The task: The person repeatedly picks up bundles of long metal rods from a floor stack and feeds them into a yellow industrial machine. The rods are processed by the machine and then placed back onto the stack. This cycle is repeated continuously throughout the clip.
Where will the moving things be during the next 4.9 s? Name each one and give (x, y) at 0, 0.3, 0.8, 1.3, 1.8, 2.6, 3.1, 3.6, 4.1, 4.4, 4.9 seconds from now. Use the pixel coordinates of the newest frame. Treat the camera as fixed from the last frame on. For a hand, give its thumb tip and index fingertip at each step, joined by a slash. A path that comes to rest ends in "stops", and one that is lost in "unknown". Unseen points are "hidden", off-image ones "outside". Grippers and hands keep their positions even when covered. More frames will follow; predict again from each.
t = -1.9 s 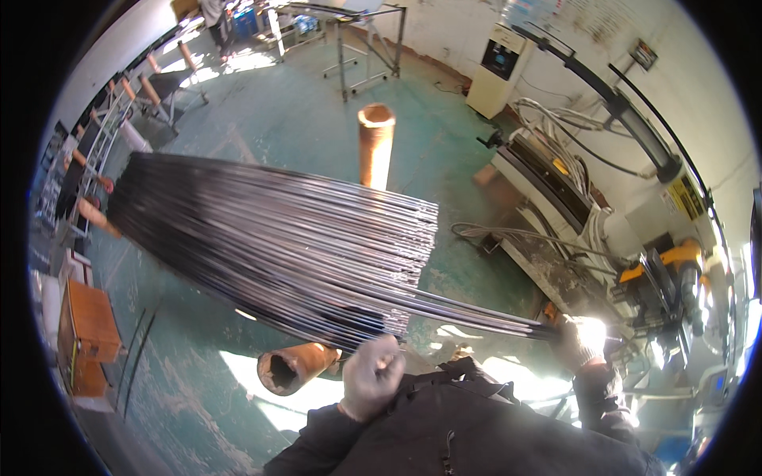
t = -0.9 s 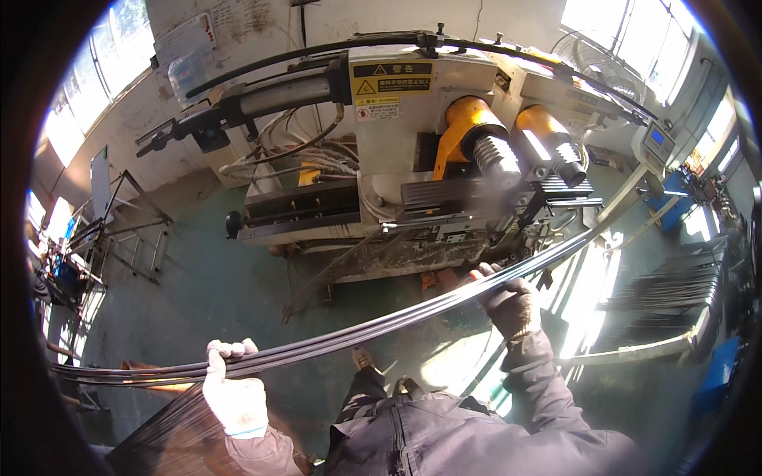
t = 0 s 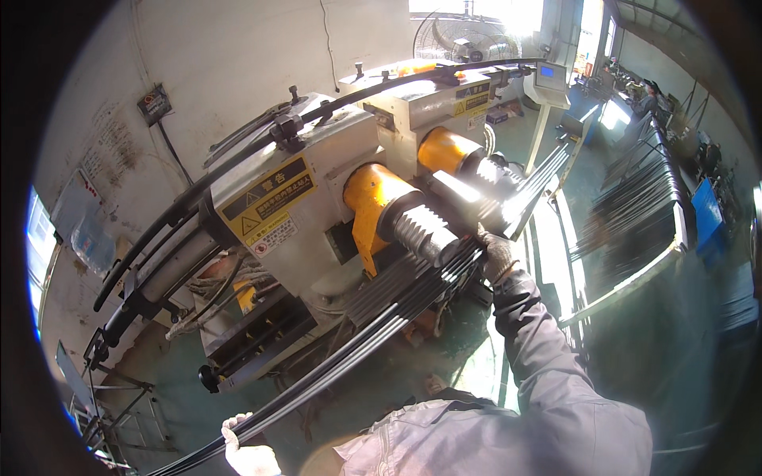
bundle of long dark metal rods: (438, 277) (444, 259) (444, 251) (444, 248) (443, 257) (433, 257) (372, 287) (395, 266) (444, 292) (468, 247) (455, 244)
left hand: (223, 432)/(235, 419) (237, 394)/(247, 391) (279, 354)/(291, 389) (226, 378)/(236, 372) (252, 363)/(259, 354) (251, 383)/(261, 369) (174, 436)/(173, 428) (168, 441)/(172, 431) (289, 415)/(295, 402) (302, 388)/(310, 379) (300, 384)/(311, 381)
right hand: (480, 231)/(474, 226) (476, 225)/(470, 217) (466, 221)/(459, 229) (462, 221)/(455, 228) (476, 231)/(467, 236) (484, 309)/(486, 315) (476, 375)/(477, 381) (459, 367)/(464, 369) (487, 320)/(494, 320) (475, 318)/(479, 317) (481, 287)/(480, 288)

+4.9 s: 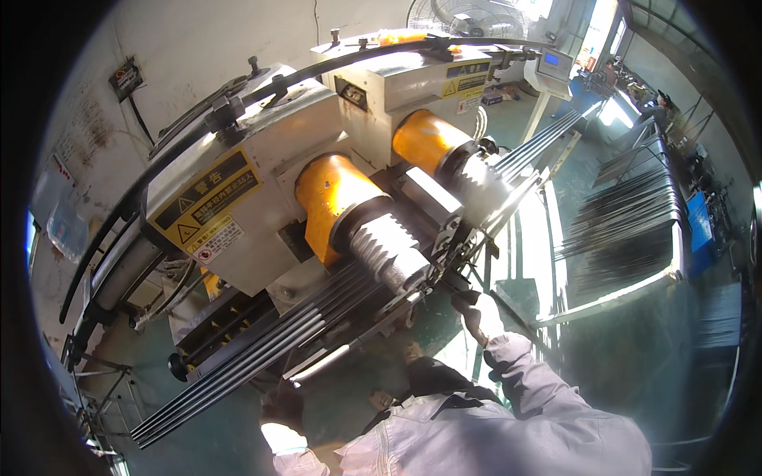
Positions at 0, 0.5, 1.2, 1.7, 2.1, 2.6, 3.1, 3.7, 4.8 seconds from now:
bundle of long dark metal rods: (431, 244) (408, 249) (393, 242) (388, 250) (388, 247) (400, 256) (397, 250) (400, 255) (404, 256)
left hand: (259, 391)/(270, 387) (199, 396)/(220, 420) (82, 277)/(103, 261) (207, 71)/(198, 93) (256, 48)/(251, 50) (269, 63)/(263, 73) (296, 47)/(281, 46) (290, 51)/(273, 42) (278, 80)/(257, 59)
right hand: (457, 297)/(456, 295) (451, 209)/(438, 207) (418, 223)/(413, 216) (423, 205)/(419, 191) (423, 202)/(419, 189) (432, 205)/(422, 195) (440, 198)/(429, 195) (422, 226)/(417, 211) (427, 229)/(421, 214)

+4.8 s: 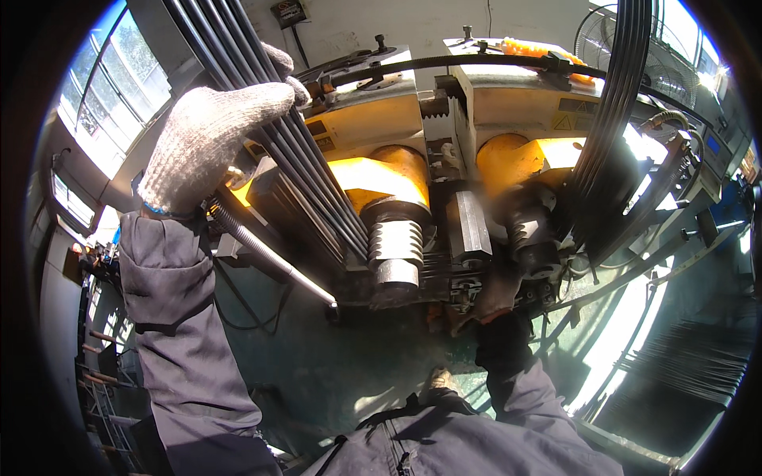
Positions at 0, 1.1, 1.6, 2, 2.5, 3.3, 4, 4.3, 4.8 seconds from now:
bundle of long dark metal rods: (441, 268) outside hidden hidden hidden hidden hidden hidden hidden
left hand: (277, 98)/(281, 73) outside unknown
right hand: (482, 257)/(485, 240) (288, 420)/(289, 409) outside unknown

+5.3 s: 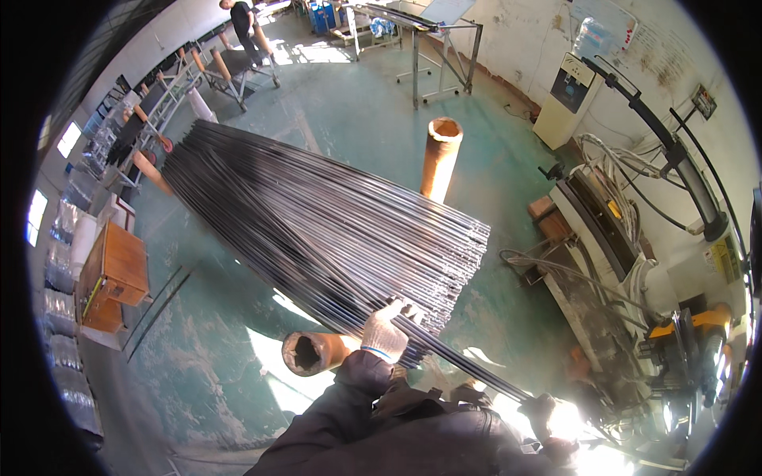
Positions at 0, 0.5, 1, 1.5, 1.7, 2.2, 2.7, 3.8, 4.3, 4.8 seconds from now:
bundle of long dark metal rods: (351, 289) (404, 303) (361, 275) (370, 252) (399, 268) (593, 367) (650, 371) (670, 373) stops
left hand: (404, 304)/(404, 304) (454, 307)/(465, 304) (449, 316)/(458, 319) (336, 245)/(347, 252) (390, 242)/(401, 252) (535, 191)/(544, 198) (645, 224)/(645, 223) (646, 225)/(637, 231) (658, 254)/(656, 263) (664, 270)/(661, 278)
right hand: (530, 416)/(544, 413) (573, 399)/(584, 394) (543, 382)/(550, 373) (600, 358)/(610, 350) (607, 369)/(616, 369) (660, 420)/(664, 416) (679, 406)/(678, 401) (683, 379)/(684, 377) (693, 380)/(688, 375) (693, 386)/(689, 380)

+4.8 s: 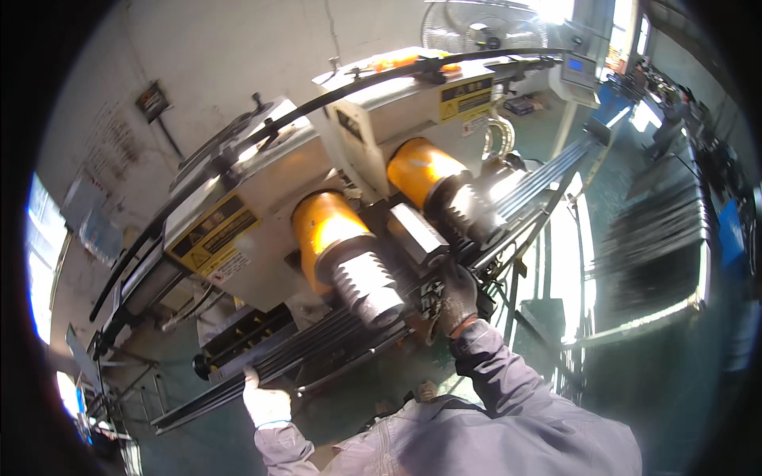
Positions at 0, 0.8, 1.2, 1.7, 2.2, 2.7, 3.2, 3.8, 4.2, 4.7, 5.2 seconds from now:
bundle of long dark metal rods: (417, 286) (343, 324) (296, 346) (356, 310) (427, 331) (449, 269) (425, 273) (405, 281) stops
left hand: (251, 364)/(264, 359) (171, 421)/(175, 412) (158, 425)/(161, 414) (162, 438)/(166, 423) (299, 415)/(304, 408) (286, 398)/(295, 392) (229, 397)/(236, 390) (149, 382)/(149, 366) (102, 280)/(100, 265) (223, 136)/(224, 125) (240, 127)/(240, 134)
right hand: (447, 259)/(434, 267) (484, 375)/(485, 373) (464, 396)/(466, 403) (424, 384)/(431, 389) (487, 343)/(493, 346) (455, 358)/(462, 360) (473, 305)/(475, 303) (450, 242)/(434, 247) (436, 240)/(429, 226) stops

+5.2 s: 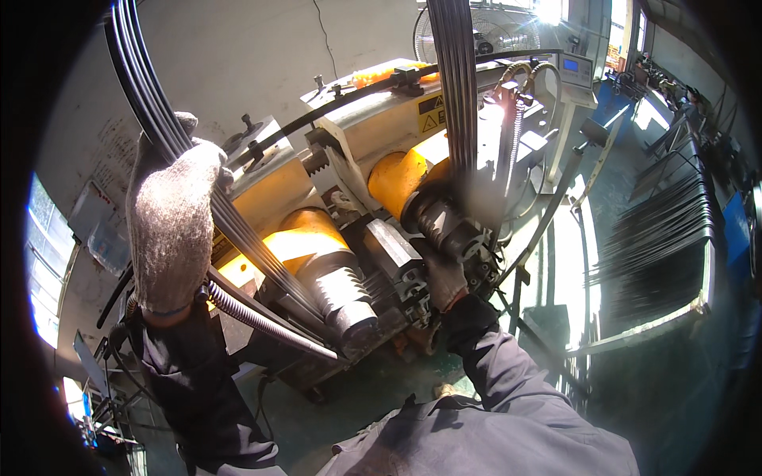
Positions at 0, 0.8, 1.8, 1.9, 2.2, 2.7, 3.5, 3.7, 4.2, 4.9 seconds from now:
bundle of long dark metal rods: (387, 295) (387, 295) (387, 298) (387, 298) (386, 292) (386, 292) outside outside hidden hidden
left hand: (211, 160)/(215, 166) (218, 172)/(212, 165) (200, 216)/(210, 217) (201, 227)/(212, 227) (182, 231)/(194, 218) (187, 234)/(198, 219) unknown
right hand: (416, 254)/(416, 240) (418, 255)/(412, 246) (416, 265)/(411, 253) (416, 263)/(411, 253) (416, 263)/(411, 256) (414, 259)/(410, 253) (431, 422)/(419, 420) outside unknown

